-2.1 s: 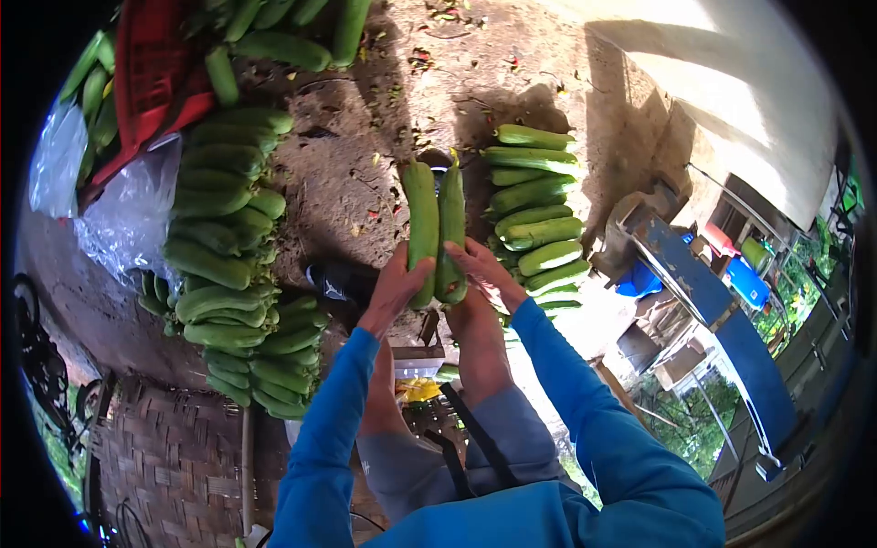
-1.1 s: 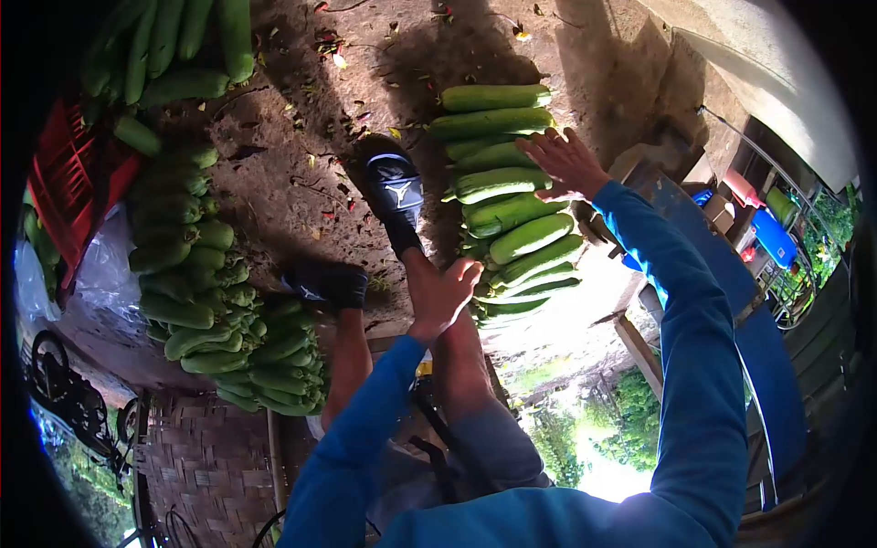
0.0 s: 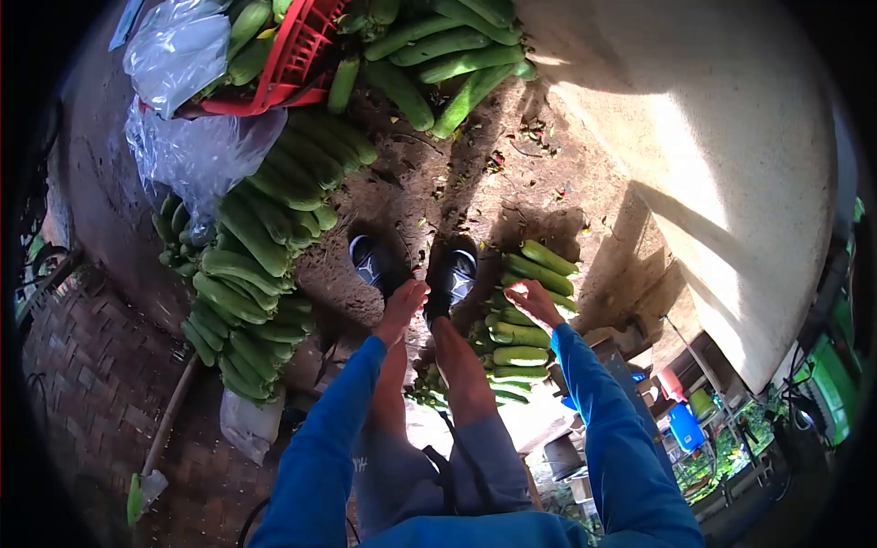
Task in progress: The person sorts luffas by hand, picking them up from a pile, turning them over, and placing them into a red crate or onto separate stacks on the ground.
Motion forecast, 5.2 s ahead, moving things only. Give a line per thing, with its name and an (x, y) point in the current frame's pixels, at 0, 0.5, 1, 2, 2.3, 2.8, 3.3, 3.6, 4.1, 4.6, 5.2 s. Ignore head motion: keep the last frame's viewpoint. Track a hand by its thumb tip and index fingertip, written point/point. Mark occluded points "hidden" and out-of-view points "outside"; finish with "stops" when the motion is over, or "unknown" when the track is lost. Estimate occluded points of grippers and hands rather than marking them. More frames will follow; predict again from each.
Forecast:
long straight luffa: (470, 99) (470, 99) (470, 99) (440, 181) (442, 184) (437, 197) (430, 208) (430, 243) (548, 367) (526, 341) (526, 341)
green luffa: hidden hidden (445, 67) (459, 78) (471, 109) (445, 124) (445, 124) (445, 124) (445, 124) (420, 176) (438, 302)
green luffa: hidden hidden hidden (460, 147) (460, 147) (460, 147) (460, 147) (460, 147) (460, 147) (441, 226) (420, 320)
left hand: (422, 282)/(427, 291) (413, 258)/(418, 267) (425, 146)/(420, 152) (441, 194)/(448, 190) (445, 198)/(452, 193) (427, 221)/(447, 206) (446, 230)/(434, 214) (437, 250)/(443, 235) (556, 356)/(550, 349) (509, 321)/(516, 306) (455, 350)/(440, 324)
right hand: (506, 289)/(512, 292) (472, 118)/(473, 100) (511, 80)/(485, 67) (490, 95)/(482, 72) (494, 123)/(488, 113) (500, 132)/(481, 114) (490, 145)/(487, 125) (504, 194)/(499, 174) (507, 306)/(509, 288) (434, 192)/(430, 182) (453, 316)/(450, 311)

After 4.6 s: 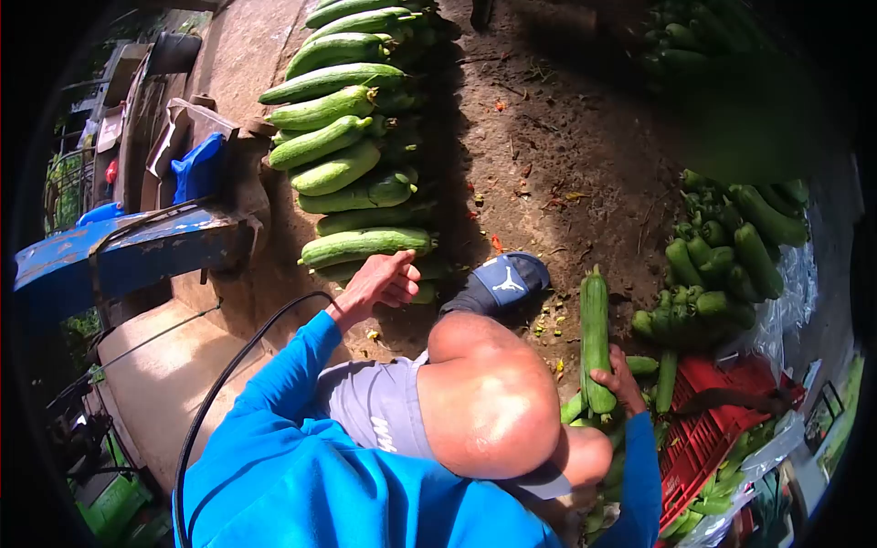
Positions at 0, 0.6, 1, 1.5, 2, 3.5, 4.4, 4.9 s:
green luffa: (595, 340) (535, 224) (290, 218) (321, 250) hidden hidden hidden hidden
green luffa: (561, 310) (551, 185) (328, 186) (346, 211) hidden hidden hidden hidden
short thick luffa: (640, 364) (640, 364) (640, 364) (640, 364) (640, 364) (639, 319) (778, 102) (775, 117)
left hand: (410, 246)/(415, 272) (487, 184)/(514, 186) (281, 245)/(327, 203) (335, 232)/(373, 252) (597, 246)/(580, 263) (653, 302)/(651, 287) (799, 109)/(785, 86) (783, 124)/(793, 118)
right hand: (595, 373)/(591, 355) (537, 273)/(523, 241) (345, 261)/(352, 203) (370, 242)/(360, 206) (590, 341)/(593, 334) (645, 349)/(652, 326) (638, 394)/(636, 389) (599, 473)/(594, 468)

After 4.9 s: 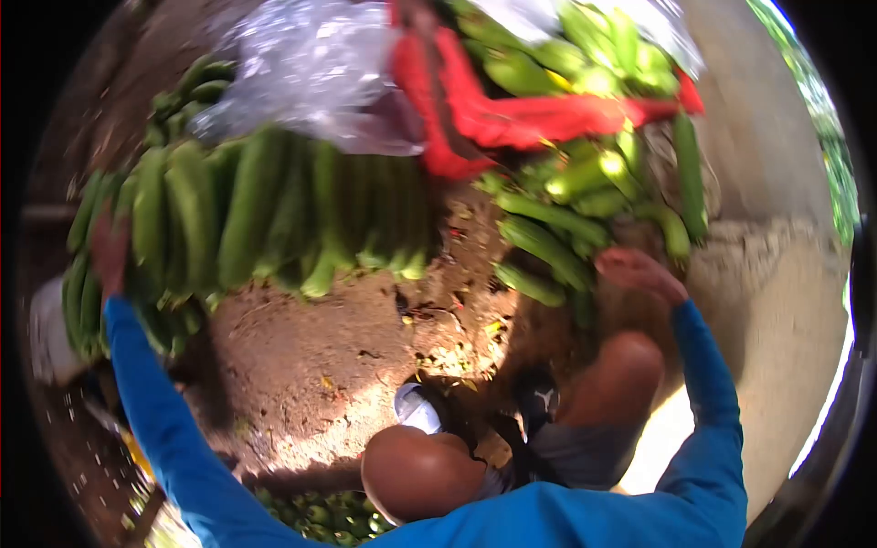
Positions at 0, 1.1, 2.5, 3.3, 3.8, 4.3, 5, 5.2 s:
small green luffa: (529, 284) (545, 284) (389, 423) outside hidden hidden hidden hidden
long curved luffa: hidden hidden hidden (577, 173) (577, 173) (583, 172) (547, 201) (524, 211)
thick green luffa: hidden hidden hidden hidden (638, 202) (631, 207) (603, 204) (573, 223)
left hand: (120, 209)/(108, 195) (539, 259)/(542, 271) (396, 454)/(369, 439) outside (345, 482)/(341, 486) (583, 174)/(580, 164) (558, 182)/(564, 192) (524, 192)/(530, 194)
right hand: (604, 267)/(599, 267) (553, 234)/(571, 206) (513, 255)/(524, 252) (510, 255)/(520, 255) (518, 254)/(526, 252) (649, 199)/(664, 190) (605, 221)/(623, 197) (583, 232)/(602, 215)

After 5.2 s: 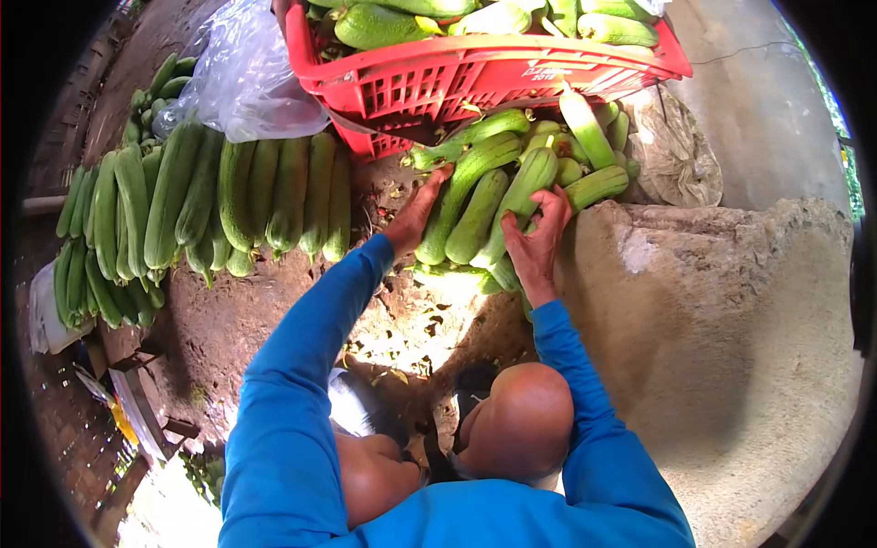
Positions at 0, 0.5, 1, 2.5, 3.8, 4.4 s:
long curved luffa: (462, 189) (314, 277) outside hidden hidden (265, 530)
thick green luffa: (518, 203) (484, 213) (489, 202) (381, 285) (335, 364) (343, 456)
large green luffa: (471, 239) (471, 239) (471, 239) (471, 239) (428, 346) (343, 458)
left hand: (440, 165)/(460, 168) (261, 285)/(292, 278) outside (323, 315)/(350, 296) (293, 342)/(329, 354) (296, 465)/(325, 449)
right hand: (511, 211)/(535, 190) (472, 215)/(494, 212) (477, 209)/(474, 193) (412, 287)/(404, 278) (434, 355)/(419, 368) (357, 504)/(367, 459)

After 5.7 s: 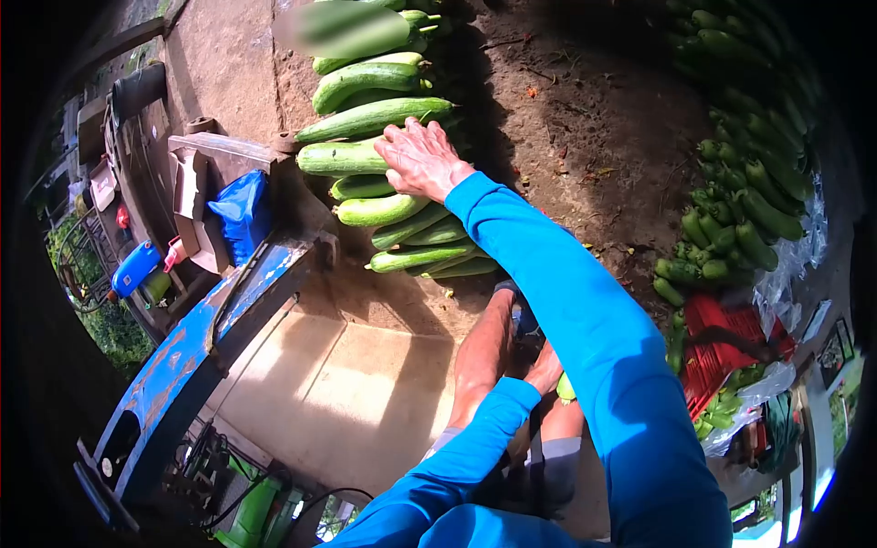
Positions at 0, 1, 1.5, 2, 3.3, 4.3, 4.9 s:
thick green luffa: (566, 386) (665, 313) (772, 270) (769, 261) hidden hidden hidden
large green luffa: (359, 158) (458, 174) (458, 174) (458, 174) hidden hidden hidden
fat hooked luffa: hidden hidden hidden hidden (661, 391) (664, 383) (679, 380)
left hand: (580, 329)/(584, 318) (606, 321)/(606, 328) (607, 332)/(601, 346) (611, 329)/(605, 343) (644, 387)/(653, 374) (647, 368)/(640, 357) (658, 363)/(647, 362)
right hand: (396, 169)/(386, 146) (677, 324)/(667, 309) (790, 278)/(776, 260) (807, 242)/(792, 228) (662, 395)/(658, 392) (673, 387)/(665, 379) (686, 391)/(676, 383)

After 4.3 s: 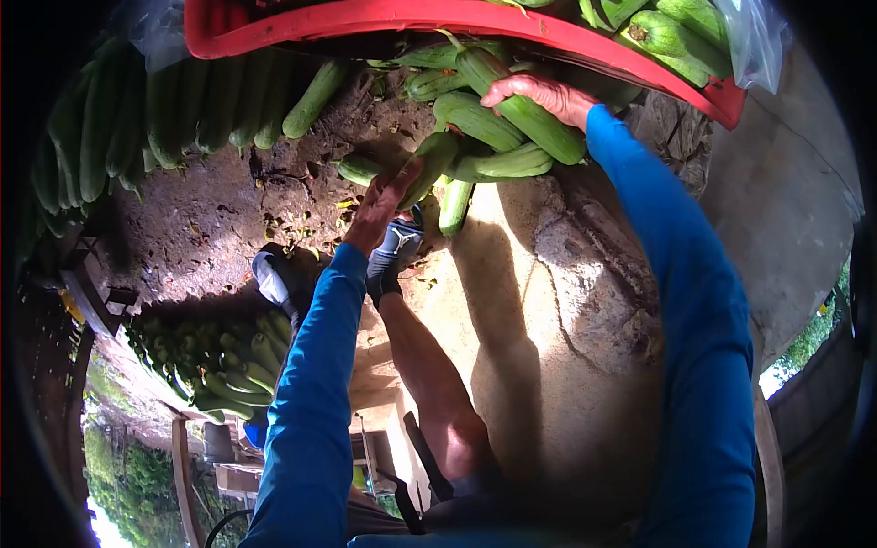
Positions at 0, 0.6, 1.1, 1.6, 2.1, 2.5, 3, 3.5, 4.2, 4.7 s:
luffa with red blossom tip: (428, 167) (298, 262) (113, 308) (68, 272) hidden hidden hidden hidden hidden hidden
fat hooked luffa: (478, 119) (297, 219) hidden hidden hidden hidden hidden hidden hidden hidden
large pointed luffa: (522, 107) (383, 223) (115, 241) hidden hidden hidden hidden hidden hidden hidden
left hand: (410, 176)/(414, 165) (276, 272)/(304, 263) (103, 345)/(113, 321) (51, 304)/(67, 282) unknown
right hand: (503, 90)/(484, 104) (365, 155)/(346, 189) unknown

